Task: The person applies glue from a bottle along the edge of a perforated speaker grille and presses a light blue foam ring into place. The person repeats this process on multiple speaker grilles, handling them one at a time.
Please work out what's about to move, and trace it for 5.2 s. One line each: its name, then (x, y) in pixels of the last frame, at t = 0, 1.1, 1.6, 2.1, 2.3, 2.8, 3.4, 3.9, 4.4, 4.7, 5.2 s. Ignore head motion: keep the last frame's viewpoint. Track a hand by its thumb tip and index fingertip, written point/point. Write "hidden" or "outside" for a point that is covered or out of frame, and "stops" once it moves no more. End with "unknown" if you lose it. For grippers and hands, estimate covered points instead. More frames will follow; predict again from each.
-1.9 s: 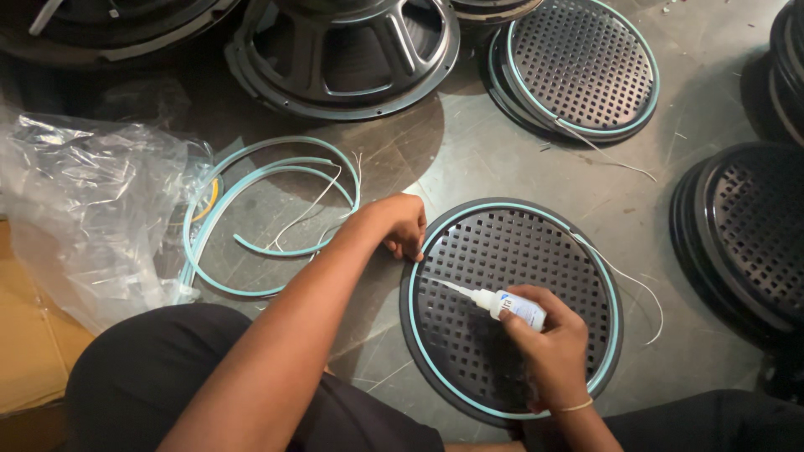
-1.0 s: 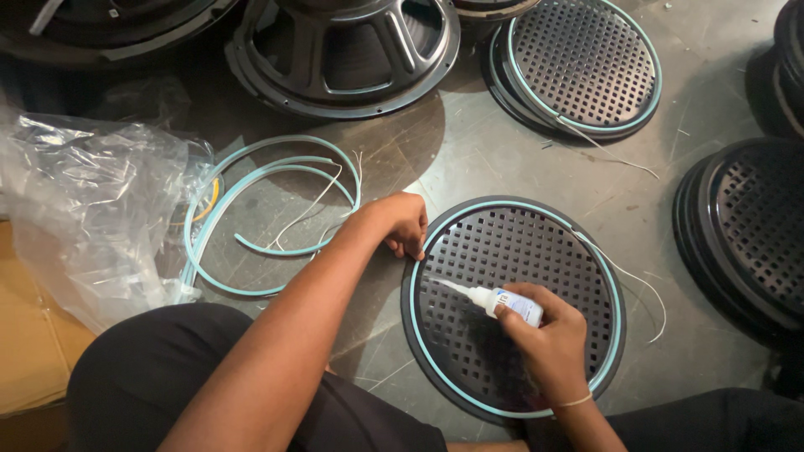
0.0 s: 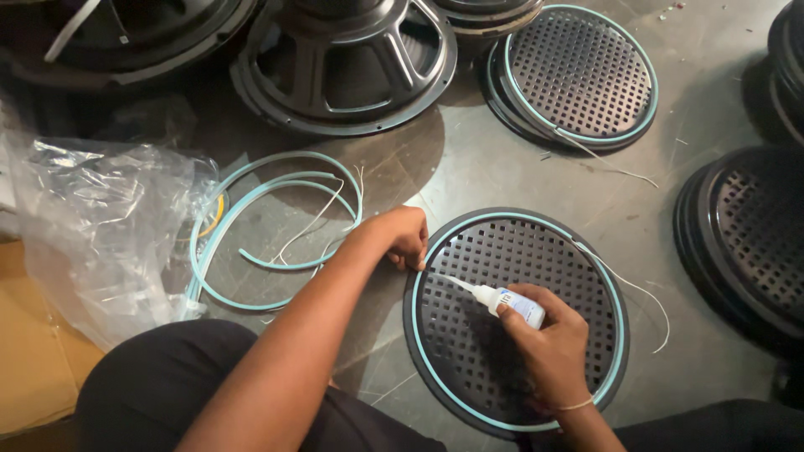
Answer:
small white glue bottle: (513, 305) (517, 295) (517, 294) (518, 292) (522, 287) (523, 288) (539, 293) (593, 276) (620, 279) (623, 282) (642, 290)
light blue ring with white wire: (415, 313) (416, 308) (416, 307) (418, 307) (418, 308) (418, 307) (418, 307) (418, 309) (416, 308) (415, 306) (412, 294)
left hand: (418, 268)/(416, 261) (420, 263)/(420, 259) (426, 256)/(422, 255) (432, 250)/(429, 249) (433, 250)/(430, 247) (434, 250)/(435, 244) stops
right hand: (503, 307)/(508, 292) (509, 299)/(515, 281) (508, 295)/(516, 279) (507, 294)/(517, 278) (512, 289)/(522, 273) (511, 288)/(522, 273) (534, 299)/(535, 287) (602, 291)/(599, 263) (623, 289)/(621, 267) (624, 293)/(625, 274) (643, 299)/(645, 280)

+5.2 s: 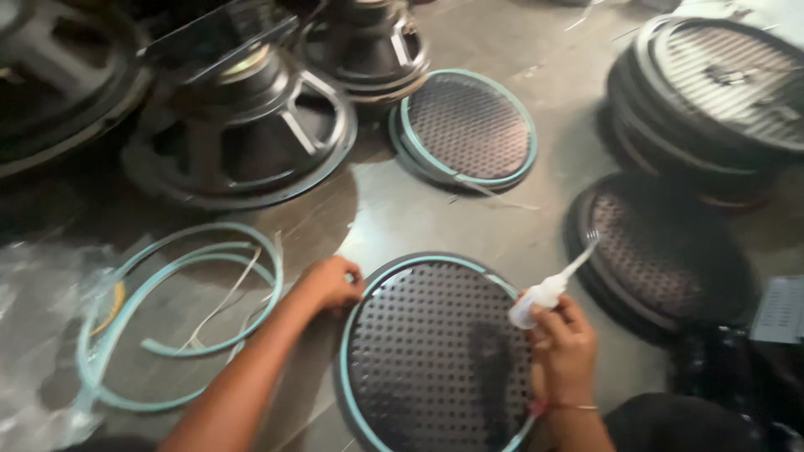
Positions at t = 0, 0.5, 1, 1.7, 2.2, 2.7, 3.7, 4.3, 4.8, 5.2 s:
small white glue bottle: (538, 301) (526, 305) (521, 310) (527, 307) (524, 299) (517, 294) (507, 293) (453, 315) (447, 318) (440, 324)
light blue ring with white wire: (344, 348) (344, 323) (346, 323) (347, 341) (344, 343) (342, 337) stops
right hand: (539, 310)/(539, 292) (527, 313)/(530, 294) (523, 317)/(526, 298) (527, 313)/(525, 293) (526, 307)/(526, 286) (519, 302)/(517, 282) (502, 307)/(506, 288) (448, 332)/(452, 311) (445, 337)/(448, 318) (439, 344)/(442, 323)

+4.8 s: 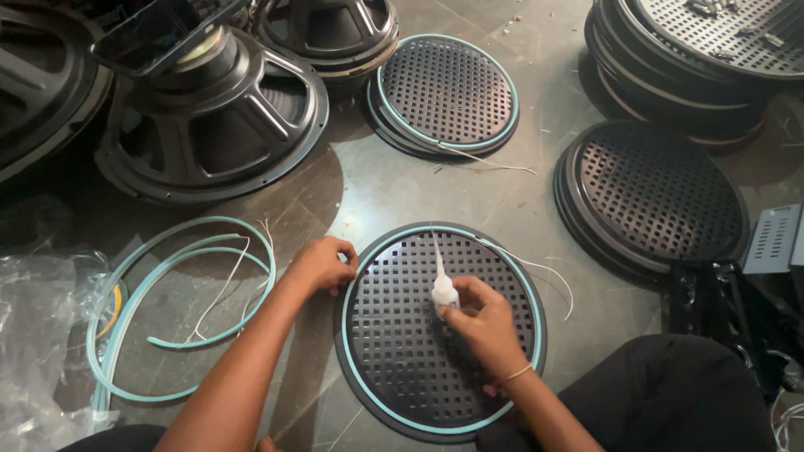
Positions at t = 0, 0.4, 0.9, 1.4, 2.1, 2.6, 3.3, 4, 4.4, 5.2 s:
small white glue bottle: (443, 293) (437, 299) (437, 302) (450, 299) (530, 288) (553, 257) (482, 284) (460, 303) (463, 309) (459, 312)
light blue ring with white wire: (344, 320) (343, 321) (347, 330) (347, 333) (343, 328) (355, 332) stops
left hand: (352, 275)/(352, 273) (353, 278)/(352, 272) (362, 261)/(361, 261) (361, 257)/(362, 251) (381, 269)/(352, 255) (356, 240)/(352, 243) (352, 237)/(355, 224) (362, 262)/(365, 257) (365, 255)/(366, 253) (364, 273)/(362, 268)
right hand: (443, 312)/(444, 292) (437, 319)/(439, 298) (437, 319)/(436, 299) (449, 311)/(448, 296) (530, 290)/(530, 277) (552, 259)/(554, 249) (485, 292)/(482, 274) (463, 313)/(455, 294) (467, 315)/(462, 304) (454, 321)/(452, 306)

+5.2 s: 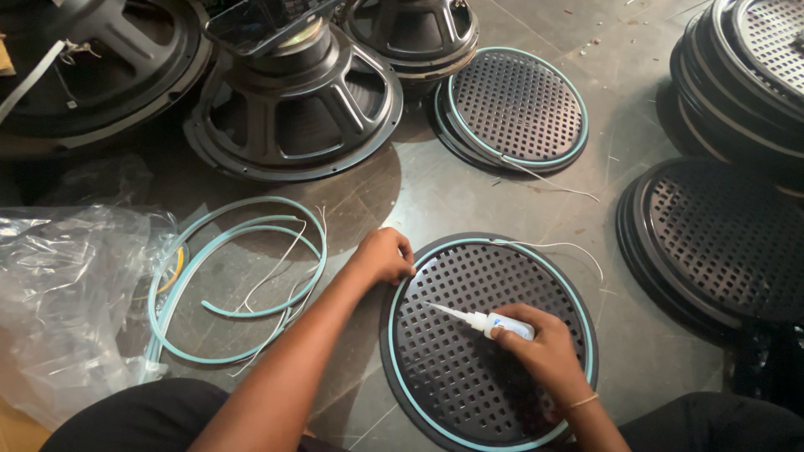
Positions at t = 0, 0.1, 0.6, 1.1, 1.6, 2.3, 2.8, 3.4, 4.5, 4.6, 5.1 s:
small white glue bottle: (504, 326) (504, 326) (492, 321) (481, 323) (479, 327) (484, 315) (481, 320) (502, 328) (656, 328) stops
light blue ring with white wire: (391, 333) (391, 333) (391, 334) (391, 335) (390, 335) (391, 336) (391, 335) (389, 334) (390, 299) (390, 295) (392, 279)
left hand: (410, 272)/(409, 267) (409, 276)/(408, 267) (405, 278)/(405, 269) (404, 279)/(405, 269) (403, 280)/(405, 270) (404, 280)/(405, 271) (404, 280)/(406, 271) (403, 278)/(404, 269) (397, 282)/(397, 272) stops
right hand: (499, 335)/(497, 319) (496, 333)/(495, 318) (486, 327)/(485, 314) (474, 326)/(473, 318) (472, 330)/(472, 323) (474, 316)/(475, 309) (472, 323)/(472, 317) (501, 327)/(491, 324) (619, 327)/(664, 322) (650, 336)/(696, 327) (718, 396)/(740, 394)

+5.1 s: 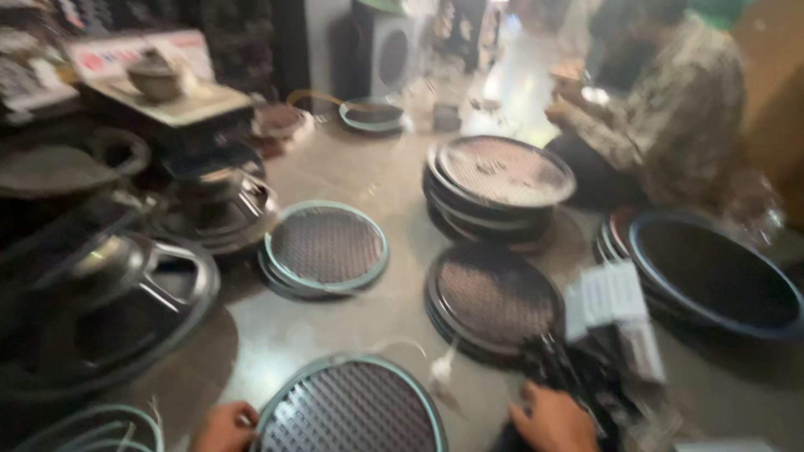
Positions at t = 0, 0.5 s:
right hand: (517, 400)/(532, 390) (511, 414)/(530, 411)

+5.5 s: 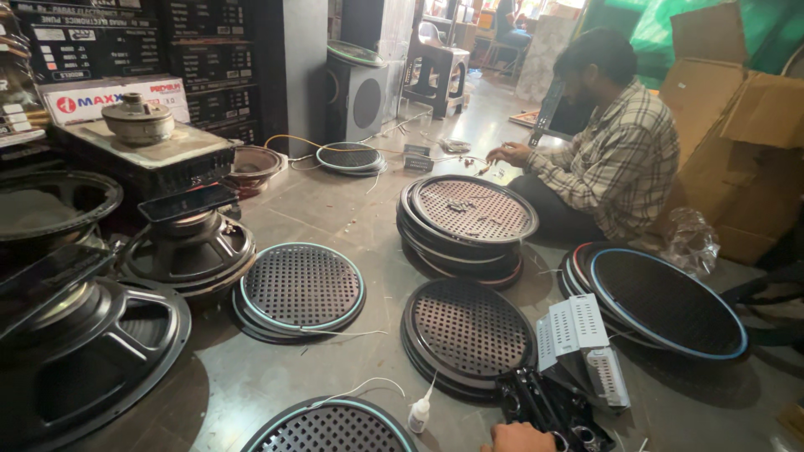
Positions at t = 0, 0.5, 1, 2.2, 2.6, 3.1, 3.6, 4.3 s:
small white glue bottle: (420, 413) (420, 413) (420, 413) (420, 413) (420, 413) (398, 384) outside outside
right hand: (484, 451)/(499, 441) outside/(501, 444) (487, 451)/(501, 447) (488, 432)/(498, 426) (458, 394)/(457, 372) (417, 397)/(421, 379) outside outside/(337, 451)

